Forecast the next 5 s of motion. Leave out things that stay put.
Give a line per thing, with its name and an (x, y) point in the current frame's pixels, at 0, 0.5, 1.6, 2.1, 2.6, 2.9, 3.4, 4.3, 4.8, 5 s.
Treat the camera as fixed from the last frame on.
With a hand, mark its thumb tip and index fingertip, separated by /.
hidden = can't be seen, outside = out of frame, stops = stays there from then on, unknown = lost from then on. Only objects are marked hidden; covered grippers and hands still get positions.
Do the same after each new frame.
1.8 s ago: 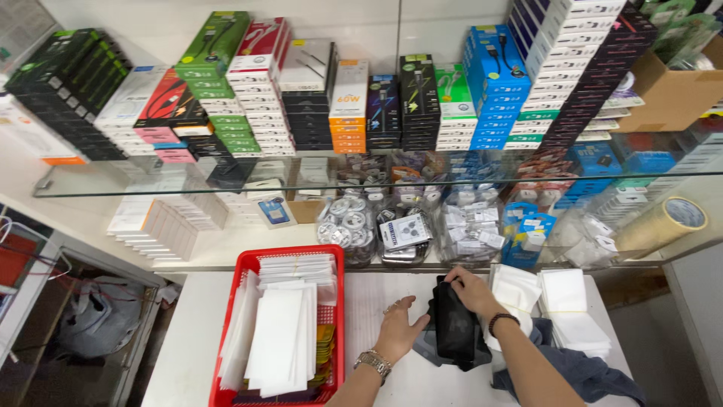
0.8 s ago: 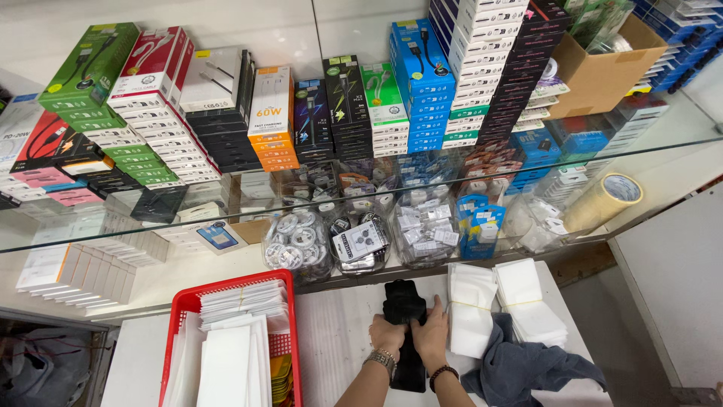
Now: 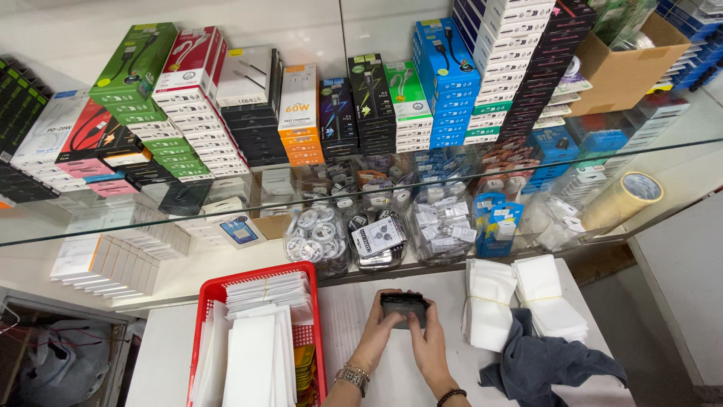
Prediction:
stack of black screen protectors: (402, 309) (407, 312) (427, 296) (563, 334) (722, 386) outside outside (429, 293) (347, 305) (347, 328)
tan rubber band: hidden hidden hidden hidden hidden hidden hidden hidden (379, 275) (386, 260)
left hand: (398, 311)/(396, 290) (401, 299)/(392, 286) (425, 272)/(424, 276) (569, 323)/(587, 331) (717, 343)/outside outside outside (407, 262)/(460, 272) (327, 284)/(369, 285) (350, 312)/(372, 319)
right hand: (413, 310)/(416, 298) (440, 309)/(426, 292) (447, 327)/(456, 283) (550, 366)/(573, 328) outside outside outside (519, 249)/(492, 244) (393, 272)/(375, 278) (400, 246)/(373, 266)

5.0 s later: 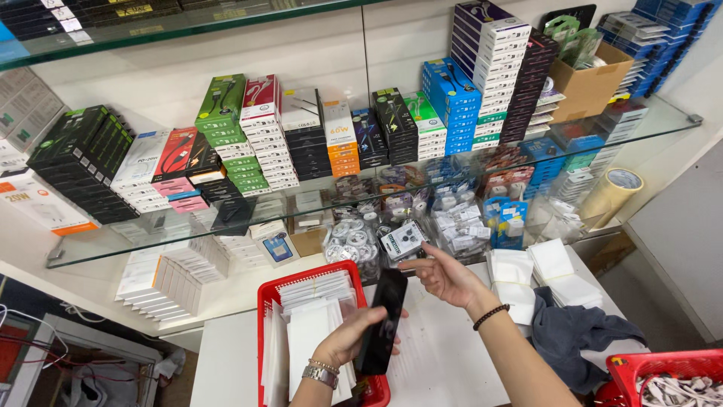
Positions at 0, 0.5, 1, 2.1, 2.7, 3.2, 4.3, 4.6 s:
stack of black screen protectors: (382, 322) (370, 287) (398, 264) (321, 308) hidden hidden (319, 341) (319, 341)
stack of empty white sleeves: (313, 339) (313, 339) (313, 339) (259, 315) (304, 307) (336, 316) (284, 357) (279, 316)
tan rubber band: (411, 258) (385, 282) (398, 271) (333, 310) hidden hidden hidden hidden
left hand: (384, 305)/(403, 314) (379, 285)/(381, 282) (397, 271)/(392, 256) (266, 325)/(256, 308) (312, 313)/(305, 295) (344, 334)/(324, 304) (292, 311)/(293, 310) (318, 327)/(317, 330)
right hand: (422, 244)/(399, 265) (400, 274)/(397, 294) (412, 258)/(399, 261) (337, 312)/(335, 296) (349, 287)/(338, 293) (350, 319)/(357, 294) (297, 350)/(307, 319) (343, 319)/(337, 304)

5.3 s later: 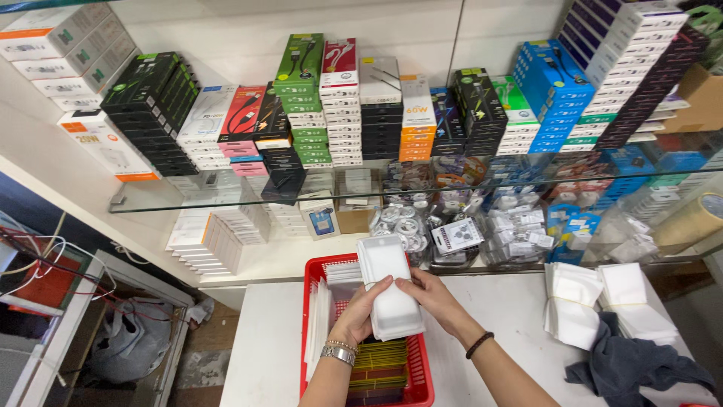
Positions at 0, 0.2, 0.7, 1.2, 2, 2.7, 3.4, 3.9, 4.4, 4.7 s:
bundle of sleeved screen protectors: (390, 287) (423, 297) (471, 302) (478, 324) (497, 320) (483, 315) (542, 311) stops
thin dark rubber band: (389, 283) (412, 291) (432, 300) (448, 295) (501, 296) (501, 296) (501, 296) (501, 296) (501, 296) hidden
white protector sleeve: hidden hidden hidden hidden hidden (433, 312) (452, 295) (473, 313) (464, 316) (430, 313)
black-framed glass screen protector: hidden hidden hidden hidden hidden hidden hidden hidden (462, 266) (494, 268)
left hand: (388, 280)/(397, 278) (412, 299)/(418, 286) (434, 317)/(434, 296) (443, 342)/(429, 302) (424, 346)/(429, 320) (427, 332)/(402, 312) (438, 286)/(443, 287) (463, 302)/(458, 309) (453, 297)/(455, 304) (418, 299)/(410, 298)
right hand: (399, 277)/(399, 269) (419, 293)/(424, 282) (433, 308)/(440, 303) (440, 287)/(438, 295) (457, 330)/(445, 297) (441, 330)/(451, 322) (462, 313)/(456, 311) (467, 272)/(469, 272) (478, 252)/(475, 248) (500, 259)/(505, 244)

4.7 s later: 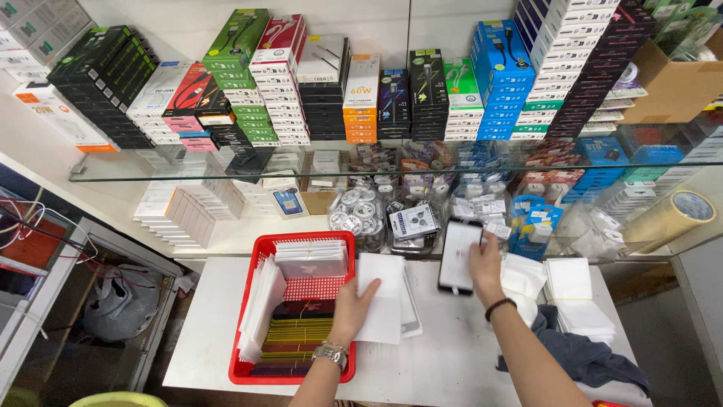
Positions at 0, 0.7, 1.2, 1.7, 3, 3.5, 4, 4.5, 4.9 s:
white protector sleeve: (380, 297) (305, 310) (305, 310) (305, 310) hidden hidden hidden hidden hidden
black-framed glass screen protector: (459, 257) (457, 310) (457, 310) (457, 310) hidden hidden hidden hidden hidden
white protector sleeve: hidden (393, 299) (403, 287) (409, 289) (312, 301) (306, 307) stops
white protector sleeve: hidden hidden hidden hidden hidden (394, 294) (410, 296) (409, 273) (410, 278)
left hand: (377, 283)/(372, 282) (341, 291)/(325, 255) (390, 280)/(374, 266) (414, 287)/(411, 287) (311, 298)/(286, 276) (352, 280)/(331, 248) (398, 296)/(404, 261) (410, 276)/(406, 275) (414, 280)/(404, 279)
right hand: (469, 249)/(476, 234) (409, 305)/(419, 303) (420, 294)/(423, 298) (434, 257)/(433, 256) (445, 287)/(449, 273) (395, 312)/(416, 289) (417, 284)/(417, 278) (452, 240)/(449, 238) (444, 251)/(443, 250)

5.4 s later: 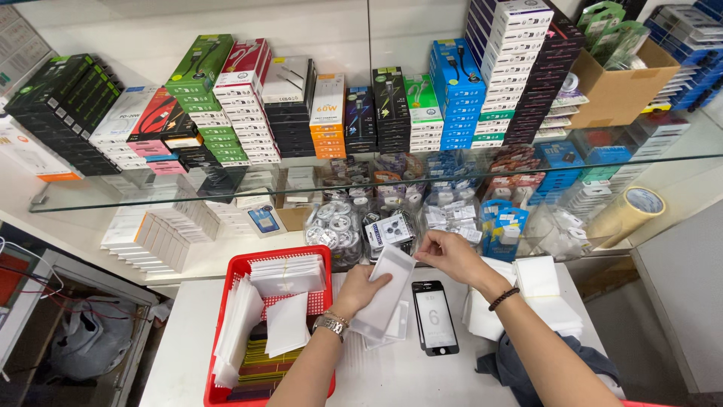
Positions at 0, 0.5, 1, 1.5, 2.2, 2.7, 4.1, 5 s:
white protector sleeve: (383, 293) (388, 293) (390, 291) (372, 258) (395, 279) (388, 291) (293, 314) (290, 328)
black-framed glass screen protector: hidden hidden hidden hidden hidden (404, 257) (437, 315) (422, 304)
white protector sleeve: hidden hidden hidden hidden hidden hidden (382, 317) (371, 296)
left hand: (393, 278)/(390, 279) (396, 279)/(394, 279) (399, 275)/(398, 275) (371, 258)/(375, 260) (390, 289)/(391, 289) (379, 293)/(376, 301) (288, 318)/(268, 298) (371, 285)/(373, 282)
right hand: (418, 258)/(425, 258) (409, 266)/(416, 262) (407, 259)/(405, 252) (408, 261)/(409, 250) (408, 238)/(407, 240) (400, 248)/(399, 251) (459, 340)/(451, 313) (392, 307)/(393, 305)

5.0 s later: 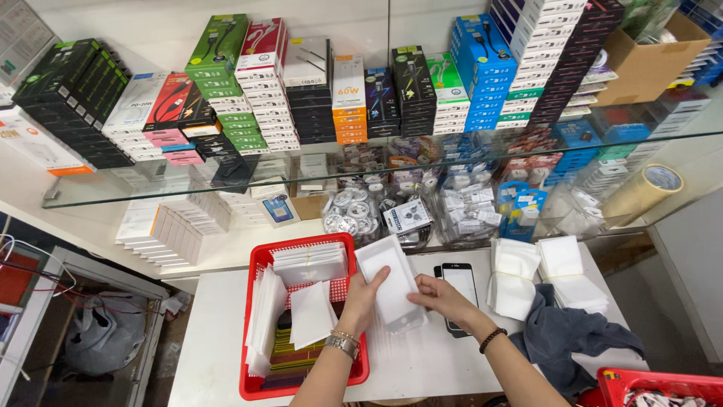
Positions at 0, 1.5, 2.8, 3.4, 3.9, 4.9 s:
white protector sleeve: (390, 280) (312, 317) (309, 313) (309, 313) hidden hidden
white protector sleeve: hidden (391, 293) (399, 278) (401, 284) (311, 307) (302, 319)
left hand: (390, 270)/(391, 267) (309, 310)/(276, 283) (402, 268)/(403, 270) (408, 273)/(406, 276) (312, 292)/(297, 285) (395, 307)/(372, 291)
right hand: (411, 291)/(411, 289) (447, 279)/(447, 255) (412, 247)/(415, 240) (414, 251)/(414, 246) (456, 250)/(453, 247) (401, 305)/(412, 297)

